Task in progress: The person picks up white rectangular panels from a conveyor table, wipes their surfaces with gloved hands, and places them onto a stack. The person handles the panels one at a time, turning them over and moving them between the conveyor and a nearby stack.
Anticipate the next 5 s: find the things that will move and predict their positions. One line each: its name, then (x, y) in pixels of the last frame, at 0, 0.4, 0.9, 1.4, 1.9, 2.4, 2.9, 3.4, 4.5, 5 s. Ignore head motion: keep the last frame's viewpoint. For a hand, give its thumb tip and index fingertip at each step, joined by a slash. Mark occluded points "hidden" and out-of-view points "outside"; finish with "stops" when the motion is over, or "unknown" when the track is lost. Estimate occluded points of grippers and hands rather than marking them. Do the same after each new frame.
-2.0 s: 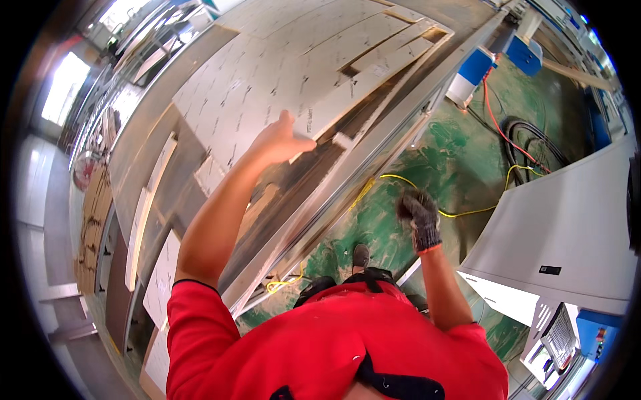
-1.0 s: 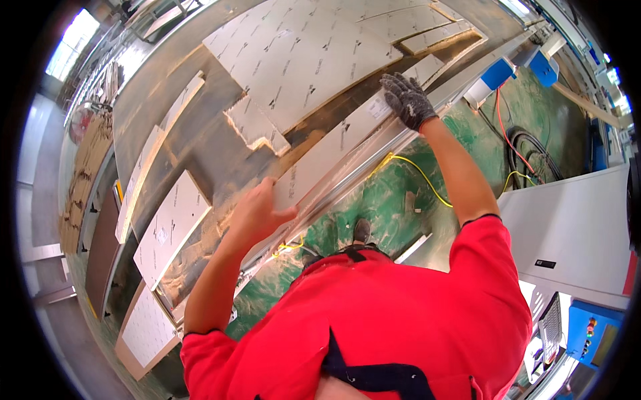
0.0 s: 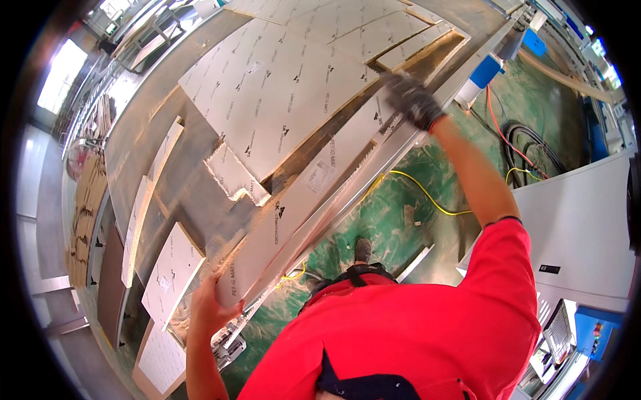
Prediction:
long notched white strip: (316, 180) (302, 191) (320, 219) (347, 200) (319, 140) (146, 155) (114, 200) (86, 250) (138, 276) (152, 237)
left hand: (241, 302)/(223, 277) (229, 322)/(211, 299) (223, 330)/(204, 302) (229, 313)/(208, 284) (248, 305)/(221, 266) (125, 134)/(189, 103) (106, 210)/(108, 183) (66, 296)/(61, 284) (145, 283)/(153, 265) (194, 344)/(196, 329)
right hand: (392, 98)/(387, 83) (419, 80)/(417, 62) (355, 213)/(327, 167) (274, 262)/(242, 237) (245, 273)/(223, 256) (248, 289)/(230, 293) (178, 213)/(161, 172) (307, 204)/(305, 173) (217, 240)/(194, 211) (204, 154)/(180, 142)

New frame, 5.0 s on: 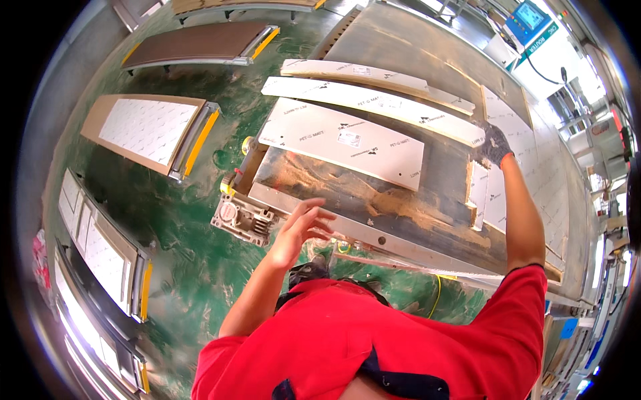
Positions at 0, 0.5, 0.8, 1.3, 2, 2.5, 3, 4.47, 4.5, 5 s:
long notched white strip: (381, 104) (366, 103) (377, 96) stops
short white strip: (549, 251) (549, 251) (549, 251) (549, 251) (559, 254) (560, 252) (507, 257) (453, 235) stops
left hand: (311, 211)/(323, 202) (299, 236)/(302, 226) (323, 225)/(327, 218) (440, 219)/(440, 216) (503, 245)/(501, 243) (528, 245)/(526, 241) (445, 243)/(444, 245) (349, 213)/(356, 219) stops
right hand: (474, 150)/(476, 123) (448, 129)/(447, 111) (454, 172)/(456, 147) (529, 256)/(533, 252) (541, 252)/(547, 238) (530, 258)/(541, 233) (457, 267)/(468, 240) (531, 277)/(540, 274) (531, 275)/(542, 271) (462, 219)/(466, 204)

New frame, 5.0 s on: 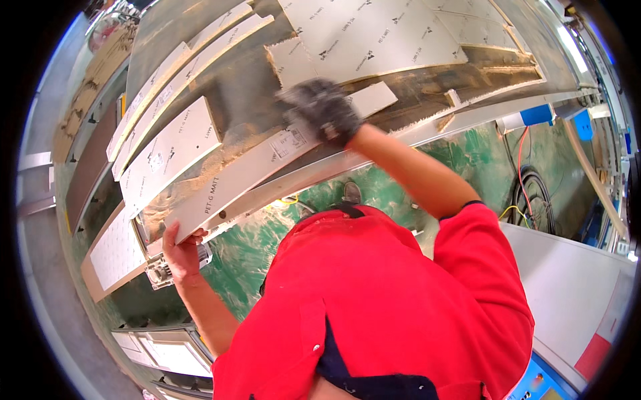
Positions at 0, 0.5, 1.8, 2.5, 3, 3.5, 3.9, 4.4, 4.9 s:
short white strip: (280, 149) (280, 151) (274, 154) (245, 183) (206, 220) (229, 206) (238, 198) (228, 215) (147, 269)
left hand: (173, 223)/(187, 217) (176, 227)/(191, 224) (182, 223)/(191, 220) (185, 229)/(198, 223) (179, 235)/(192, 220) (184, 255)/(191, 234) (183, 245)/(193, 229) (175, 256)/(186, 240) (151, 270)/(155, 251)
right hand: (294, 118)/(288, 97) (377, 91)/(379, 71) (338, 133)/(342, 98) (206, 253)/(190, 209) (189, 256)/(174, 217) (181, 263)/(168, 236) (222, 237)/(207, 202) (303, 143)/(291, 115) (164, 275)/(138, 249)

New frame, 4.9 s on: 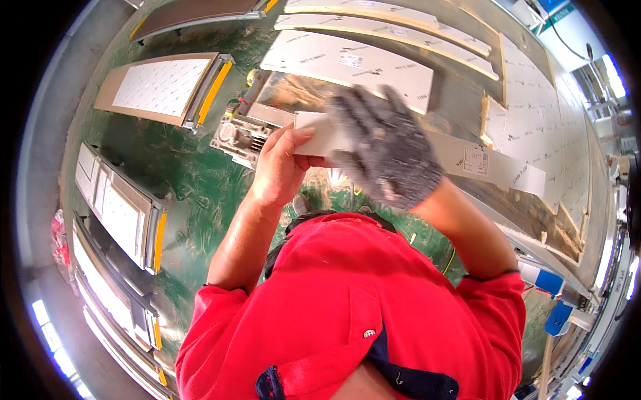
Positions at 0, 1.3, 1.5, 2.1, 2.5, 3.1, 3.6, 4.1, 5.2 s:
short white strip: (453, 155) (344, 20) (367, 42) (239, 127) (182, 123) (229, 27) outside (356, 8) (362, 21)
left hand: (301, 130)/(319, 120) (207, 128)/(231, 99) (187, 153)/(211, 124) (132, 214)/(140, 194) (119, 173)/(130, 160) (147, 67)/(167, 59) (232, 6)/outside outside (320, 11)/(330, 7)
right hand: (338, 154)/(340, 102) (285, 45)/outside (202, 132)/(205, 70) (498, 36)/(486, 25) (323, 40)/(330, 55) (261, 53)/(256, 53) outside/(295, 4) (341, 8)/(344, 17) (348, 22)/(348, 30)

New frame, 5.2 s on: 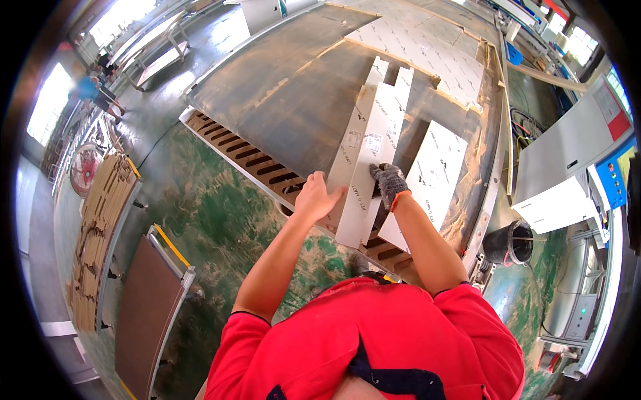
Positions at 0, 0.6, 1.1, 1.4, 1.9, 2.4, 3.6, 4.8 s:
long notched white strip: (392, 135) (392, 135) (392, 135) (392, 135) (392, 135) (392, 135) hidden (461, 200)
short white strip: (370, 152) (369, 151) (355, 139) (356, 135) hidden hidden hidden hidden
short white strip: (350, 145) (326, 131) (320, 134) (337, 125) (354, 140) (355, 141) (383, 155) (480, 203)
long notched white strip: (373, 82) (373, 82) (373, 82) (373, 82) (373, 82) (377, 72) (404, 82) (521, 75)
left hand: (343, 189)/(322, 179) (320, 175)/(309, 176) (319, 179)/(305, 179) (334, 173)/(315, 166) (340, 177)/(320, 176) (338, 189)/(339, 187) (365, 192)/(366, 203) (404, 313)/(394, 269)
right hand: (369, 165)/(368, 171) (369, 164)/(367, 170) (347, 149)/(351, 157) (350, 155)/(359, 160) (346, 154)/(352, 161) (347, 154)/(354, 153) (368, 173)/(388, 168) (445, 250)/(457, 219)

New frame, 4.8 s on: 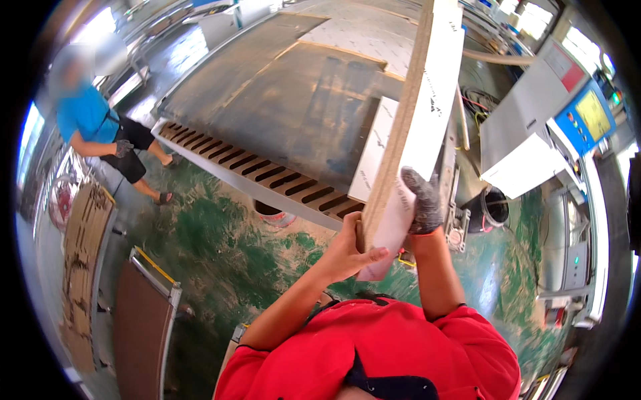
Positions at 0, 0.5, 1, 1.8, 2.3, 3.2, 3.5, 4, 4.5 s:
long notched white strip: (403, 125) (543, 275) (522, 309) hidden hidden hidden hidden hidden hidden
short white strip: (426, 135) (538, 300) (514, 328) (531, 365) (536, 372) (557, 380) (557, 387) (551, 388) (541, 390)
long notched white strip: (446, 35) (573, 242) (550, 298) (560, 352) (557, 365) (575, 374) hidden (558, 398) outside
left hand: (384, 250)/(365, 214) (506, 292)/(500, 283) (532, 312)/(526, 318) (547, 336)/(539, 339) (544, 299)/(541, 297) (569, 324)/(567, 323) (570, 323)/(569, 323) (581, 335)/(580, 334) (581, 337)/(580, 335)
right hand: (403, 173)/(408, 149) (526, 326)/(535, 308) (502, 340)/(503, 339) (531, 365)/(525, 368) (538, 369)/(533, 372) (558, 379)/(556, 379) (558, 387)/(558, 386) (551, 390)/(549, 390) (542, 391)/(539, 392)

